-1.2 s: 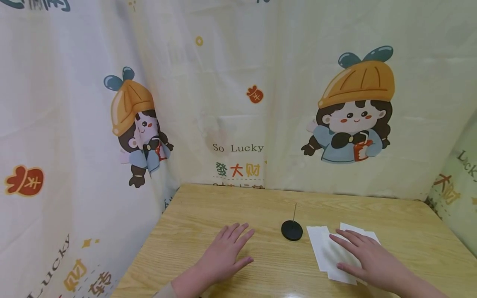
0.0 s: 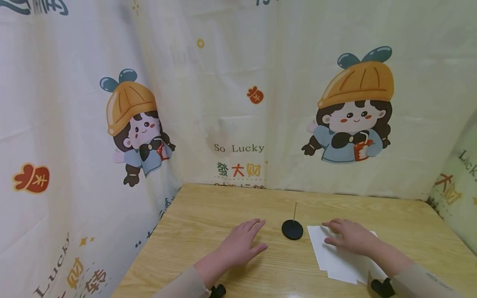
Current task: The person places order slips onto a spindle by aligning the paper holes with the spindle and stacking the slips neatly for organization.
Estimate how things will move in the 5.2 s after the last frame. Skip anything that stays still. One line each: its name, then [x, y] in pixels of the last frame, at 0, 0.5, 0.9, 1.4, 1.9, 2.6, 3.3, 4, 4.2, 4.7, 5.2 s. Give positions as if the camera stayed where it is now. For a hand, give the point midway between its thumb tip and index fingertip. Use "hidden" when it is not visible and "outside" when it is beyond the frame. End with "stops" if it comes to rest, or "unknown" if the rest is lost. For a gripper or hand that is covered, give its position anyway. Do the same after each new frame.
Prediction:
white lined order slip: [321, 248] [321, 248] [321, 248] [321, 248] [321, 248] [322, 248] [323, 247] [323, 248] [322, 244] [322, 240] [320, 234]
left hand: [266, 236] [273, 231] [277, 228] [285, 232] [286, 231] [289, 231] stops
right hand: [325, 237] [342, 235] [338, 236] [323, 235] [322, 236] [323, 238] [321, 236] [323, 231] [324, 227] [324, 221] [324, 215]

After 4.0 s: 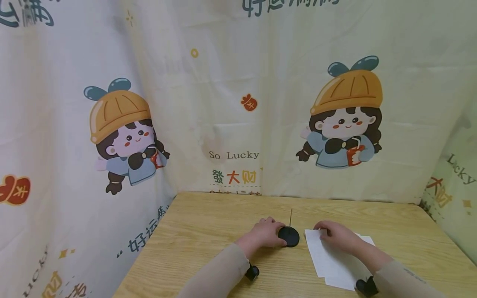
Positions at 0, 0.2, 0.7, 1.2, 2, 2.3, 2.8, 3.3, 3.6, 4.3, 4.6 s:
white lined order slip: [319, 253] [318, 250] [318, 245] [316, 240] [308, 236] [305, 234] [300, 232] stops
left hand: [287, 238] [287, 239] [286, 239] [286, 240] [282, 226] [283, 218] [292, 211] stops
right hand: [319, 237] [319, 233] [319, 226] [320, 220] [311, 214] [308, 212] [302, 210] stops

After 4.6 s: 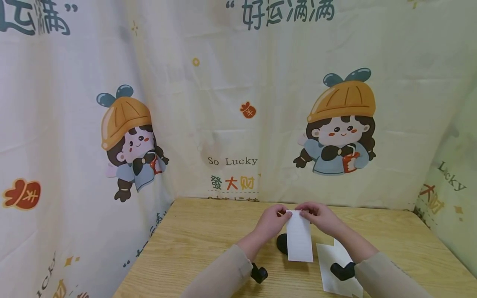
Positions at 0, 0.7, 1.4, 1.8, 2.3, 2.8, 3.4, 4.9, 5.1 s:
white lined order slip: [300, 236] [299, 236] [299, 236] [299, 237] [300, 243] [298, 250] [300, 258] stops
left hand: [292, 216] [290, 217] [289, 215] [289, 216] [289, 224] [287, 230] [286, 240] [284, 245] [284, 245]
right hand: [299, 213] [302, 215] [302, 214] [302, 216] [302, 222] [301, 230] [300, 241] [340, 243] [354, 246]

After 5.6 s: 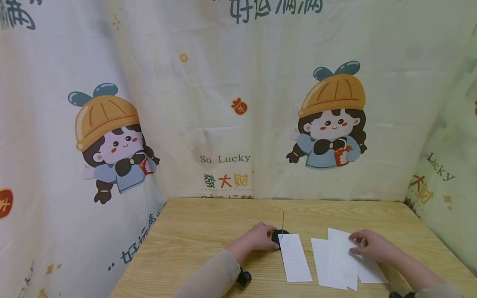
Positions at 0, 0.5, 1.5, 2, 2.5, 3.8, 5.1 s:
white lined order slip: [344, 259] [341, 256] [339, 256] [340, 252] [340, 253] [348, 255] [331, 248]
right hand: [351, 248] [351, 251] [349, 250] [349, 250] [349, 250] [352, 236] [328, 221]

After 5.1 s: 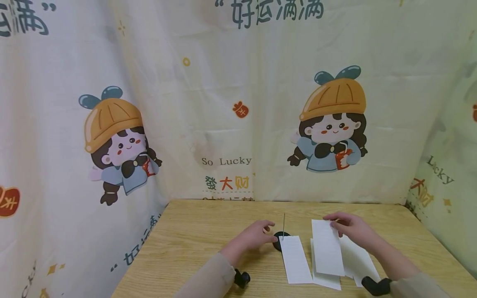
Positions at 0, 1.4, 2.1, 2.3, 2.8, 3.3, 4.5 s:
white lined order slip: [328, 248] [298, 234] [296, 233] [296, 234] [295, 233] [294, 233] [297, 243]
left hand: [277, 235] [288, 216] [286, 215] [286, 215] [286, 216] [284, 215] [284, 224]
right hand: [328, 223] [298, 211] [296, 211] [296, 210] [299, 211] [298, 211] [297, 221]

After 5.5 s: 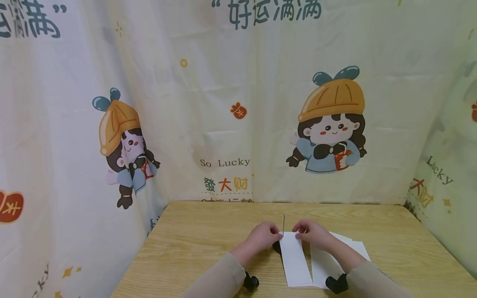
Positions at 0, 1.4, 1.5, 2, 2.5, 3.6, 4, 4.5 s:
white lined order slip: [361, 249] [361, 249] [361, 249] [361, 249] [361, 249] [366, 269] [368, 265] [364, 261]
right hand: [295, 237] [299, 240] [303, 239] [340, 240] [358, 245] [359, 251] [360, 248] [362, 242]

